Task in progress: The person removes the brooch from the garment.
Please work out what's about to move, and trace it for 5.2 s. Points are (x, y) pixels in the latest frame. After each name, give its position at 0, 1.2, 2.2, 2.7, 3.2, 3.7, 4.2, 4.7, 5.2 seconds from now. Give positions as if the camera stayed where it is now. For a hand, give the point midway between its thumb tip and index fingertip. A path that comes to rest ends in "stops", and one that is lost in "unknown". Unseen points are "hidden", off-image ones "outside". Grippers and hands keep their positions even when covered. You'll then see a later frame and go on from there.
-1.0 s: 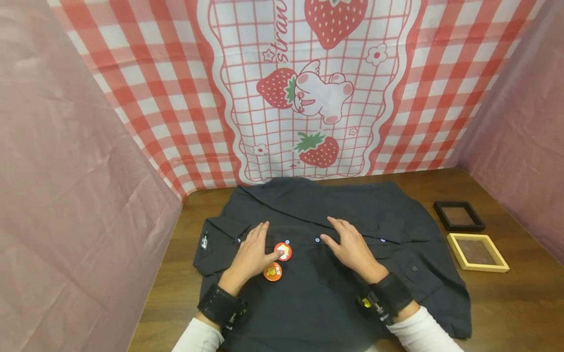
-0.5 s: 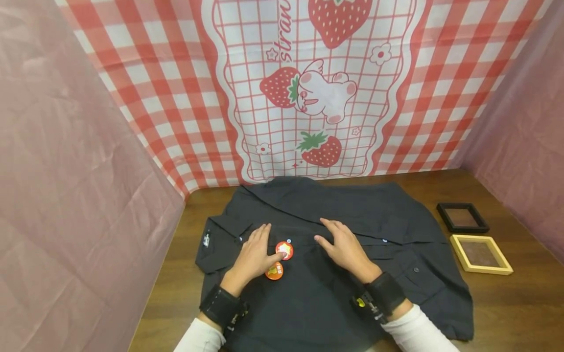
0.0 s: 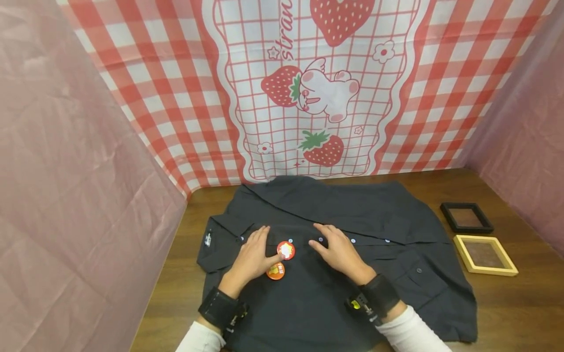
left hand: (281, 240) (285, 252) (287, 257) (288, 258) (287, 261) stops
right hand: (316, 232) (304, 240) (296, 245) (292, 250) (291, 253) (289, 252) stops

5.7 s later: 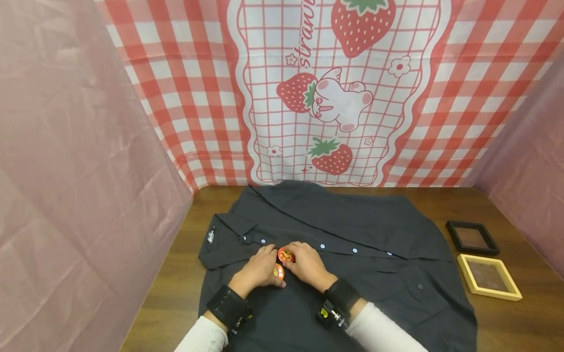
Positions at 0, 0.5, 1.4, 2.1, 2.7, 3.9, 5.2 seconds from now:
left hand: (287, 268) (287, 267) (287, 265) (287, 265) (286, 266) (290, 257) (296, 247)

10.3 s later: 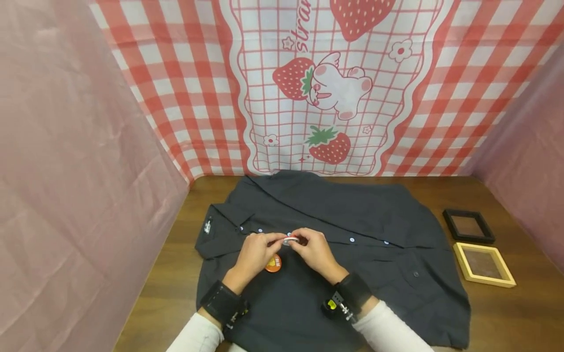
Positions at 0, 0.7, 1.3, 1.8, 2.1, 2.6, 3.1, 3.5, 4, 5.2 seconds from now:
round red brooch: (291, 240) (292, 236) (297, 239) (296, 241) (297, 244) (295, 244) (296, 245) (297, 245) (301, 244) (307, 243)
right hand: (295, 239) (293, 237) (297, 241) (298, 245) (298, 247) (297, 248) (298, 248) (299, 248) (302, 247) (307, 247)

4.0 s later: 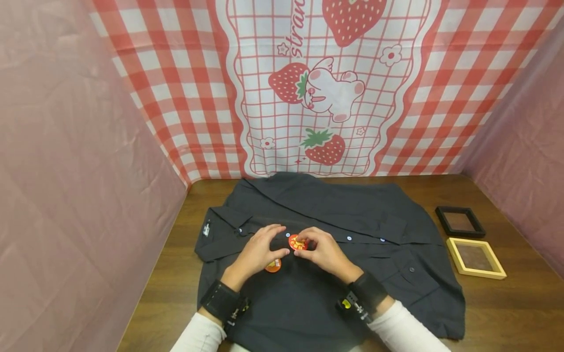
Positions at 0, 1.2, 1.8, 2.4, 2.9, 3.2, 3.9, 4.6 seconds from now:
round red brooch: (299, 243) (304, 242) (308, 241) (310, 240) (313, 241) (316, 240) (323, 239) (333, 235)
left hand: (293, 239) (292, 245) (293, 247) (292, 247) stops
right hand: (300, 246) (305, 246) (309, 246) (311, 245) (314, 245) (317, 245) (324, 243) (334, 238)

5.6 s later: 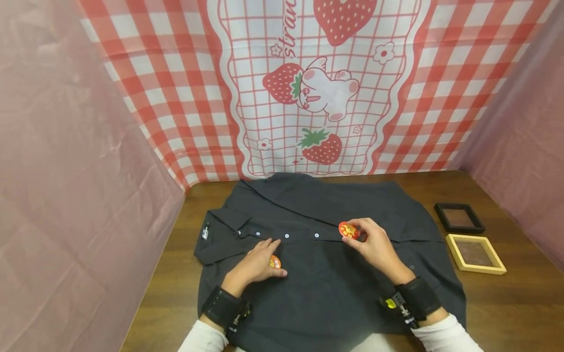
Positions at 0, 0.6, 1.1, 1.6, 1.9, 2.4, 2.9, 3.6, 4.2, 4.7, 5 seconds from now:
round red brooch: (349, 231) (359, 230) (366, 229) (370, 227) (374, 226) (382, 222) (391, 219) (404, 219) (412, 217) (419, 217) (422, 219)
right hand: (350, 232) (361, 232) (366, 231) (372, 229) (375, 227) (383, 224) (392, 221) (405, 220) (413, 218) (419, 218) (422, 218)

